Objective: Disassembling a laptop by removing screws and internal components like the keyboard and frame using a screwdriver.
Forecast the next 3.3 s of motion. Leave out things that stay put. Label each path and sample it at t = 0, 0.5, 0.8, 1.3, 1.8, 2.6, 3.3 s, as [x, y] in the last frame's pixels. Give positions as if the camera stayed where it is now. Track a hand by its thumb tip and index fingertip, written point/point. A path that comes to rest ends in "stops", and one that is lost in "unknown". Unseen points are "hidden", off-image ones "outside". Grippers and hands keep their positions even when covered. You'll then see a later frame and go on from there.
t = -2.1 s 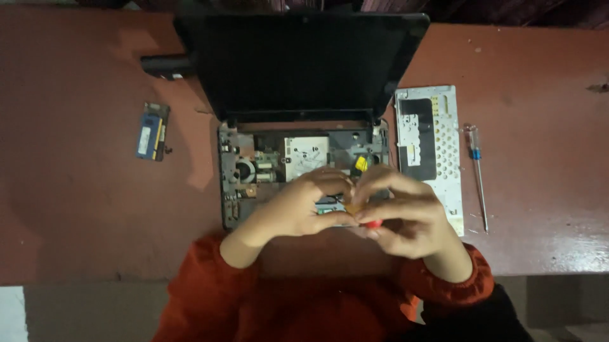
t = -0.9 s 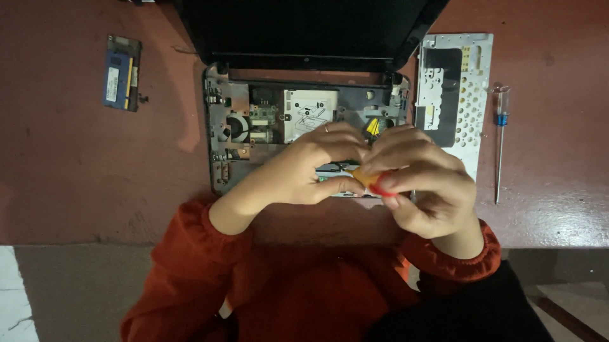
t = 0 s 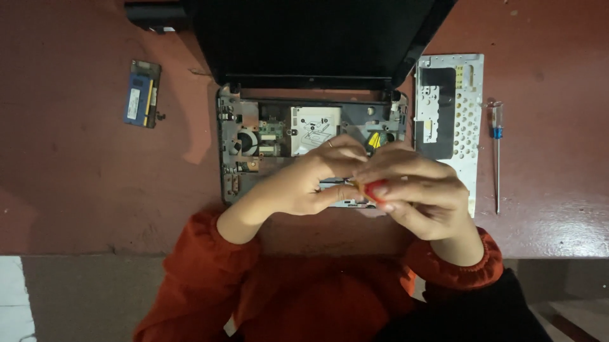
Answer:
yellow screwdriver with red cap: [362, 187] [359, 196] [366, 188] [363, 183] [368, 221] [412, 228] [401, 202]
left hand: [363, 198]/[375, 189] [367, 206]/[365, 181] [370, 212]/[382, 175] [348, 234]/[365, 167] [340, 204]/[341, 185] [347, 199]/[345, 184] [273, 164]/[265, 164]
right hand: [381, 203]/[374, 193] [373, 211]/[364, 202] [378, 213]/[376, 200] [376, 207]/[378, 195] [355, 267]/[364, 243] [408, 242]/[437, 249] [410, 211]/[441, 210]

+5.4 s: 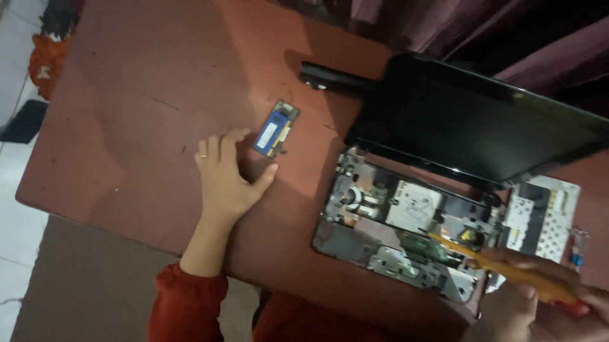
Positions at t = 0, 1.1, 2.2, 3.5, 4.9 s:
yellow screwdriver with red cap: [504, 270] [558, 291] [507, 327] [495, 321] hidden
left hand: [274, 167]/[248, 136] [260, 153]/[244, 129] [408, 287]/[424, 237] [373, 229]/[368, 225] [338, 240]/[331, 240]
right hand: [521, 279]/[557, 274] [586, 315]/outside outside outside unknown

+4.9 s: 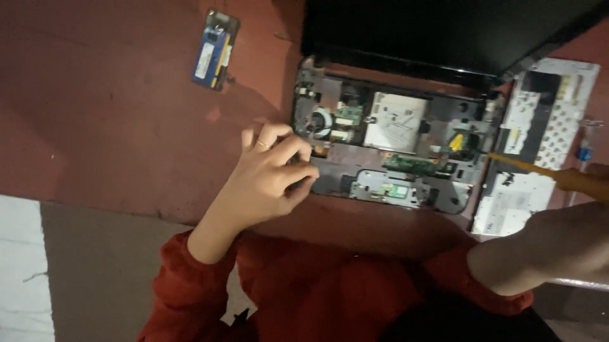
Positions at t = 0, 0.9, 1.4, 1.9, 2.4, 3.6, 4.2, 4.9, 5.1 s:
yellow screwdriver with red cap: hidden [500, 243] [544, 222] [562, 173] [567, 180] [515, 246] [493, 242] [487, 234] [487, 235]
left hand: [312, 175]/[304, 177] [387, 216]/[426, 159] [407, 226]/[429, 154] [420, 172]/[411, 137] [424, 167]/[415, 138] [408, 182]/[409, 147] [393, 215]/[416, 177] stops

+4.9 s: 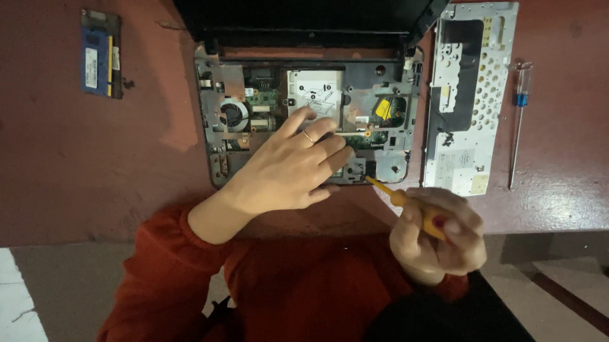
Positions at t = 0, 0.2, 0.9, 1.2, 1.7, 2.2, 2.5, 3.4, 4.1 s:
yellow screwdriver with red cap: [407, 202] [410, 203] [410, 204] [412, 197] [405, 204] [401, 215] [397, 213] [400, 234] [394, 191]
left hand: [331, 195]/[345, 150] [333, 194]/[346, 150] [332, 193]/[345, 150] [332, 193]/[345, 150] [337, 194]/[344, 154] [334, 192]/[347, 148] [337, 186]/[345, 149] [360, 213]/[361, 156] [387, 200]/[411, 169]
right hand: [414, 208]/[454, 222] [417, 212]/[458, 227] [420, 210]/[461, 228] [421, 198]/[454, 211] [389, 233]/[401, 224] [397, 239]/[432, 242] [382, 230]/[404, 230] [424, 262]/[415, 279] [414, 220]/[411, 218]

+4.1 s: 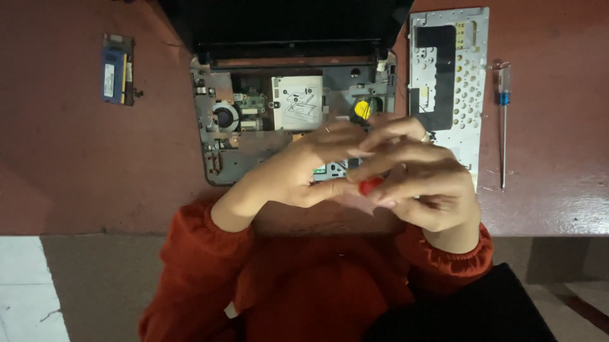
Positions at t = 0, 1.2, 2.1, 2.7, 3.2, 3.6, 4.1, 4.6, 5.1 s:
yellow screwdriver with red cap: [363, 181] [359, 180] [358, 179] [394, 202] [409, 212] [393, 207] [344, 190] [334, 179] [319, 171]
left hand: [361, 191]/[380, 161] [372, 202]/[368, 177] [367, 202]/[367, 166] [338, 190]/[332, 165] [349, 184]/[343, 170] [283, 171]/[282, 172] [225, 161]/[228, 167] [221, 160]/[227, 165] [223, 162]/[227, 162]
right hand: [380, 206]/[374, 203] [365, 217]/[368, 204] [365, 217]/[367, 188] [405, 221]/[417, 230] [422, 239]/[447, 239] [409, 230]/[439, 227] [361, 205]/[384, 201] [343, 193]/[349, 183] [333, 176]/[332, 172]

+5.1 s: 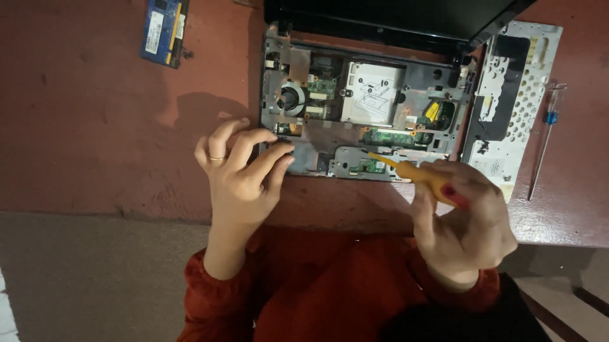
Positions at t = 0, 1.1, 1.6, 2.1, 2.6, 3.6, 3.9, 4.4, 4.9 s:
yellow screwdriver with red cap: [419, 175] [410, 175] [399, 167] [398, 167] [402, 167] [410, 164] [405, 163] [425, 174] [448, 188]
left hand: [289, 149]/[291, 149] [401, 191]/[429, 174] [399, 185]/[411, 162] [406, 189]/[417, 170] [397, 172]/[406, 159] [403, 173]/[407, 159] [397, 178]/[411, 151] [349, 170]/[353, 138] [361, 166]/[361, 143]
right hand: [433, 181]/[441, 179] [421, 226]/[413, 203] [416, 205]/[409, 184] [404, 193]/[418, 173] [426, 196]/[416, 171] [412, 201]/[419, 178] [429, 186]/[428, 167] [438, 188]/[444, 186] [463, 206]/[469, 206]

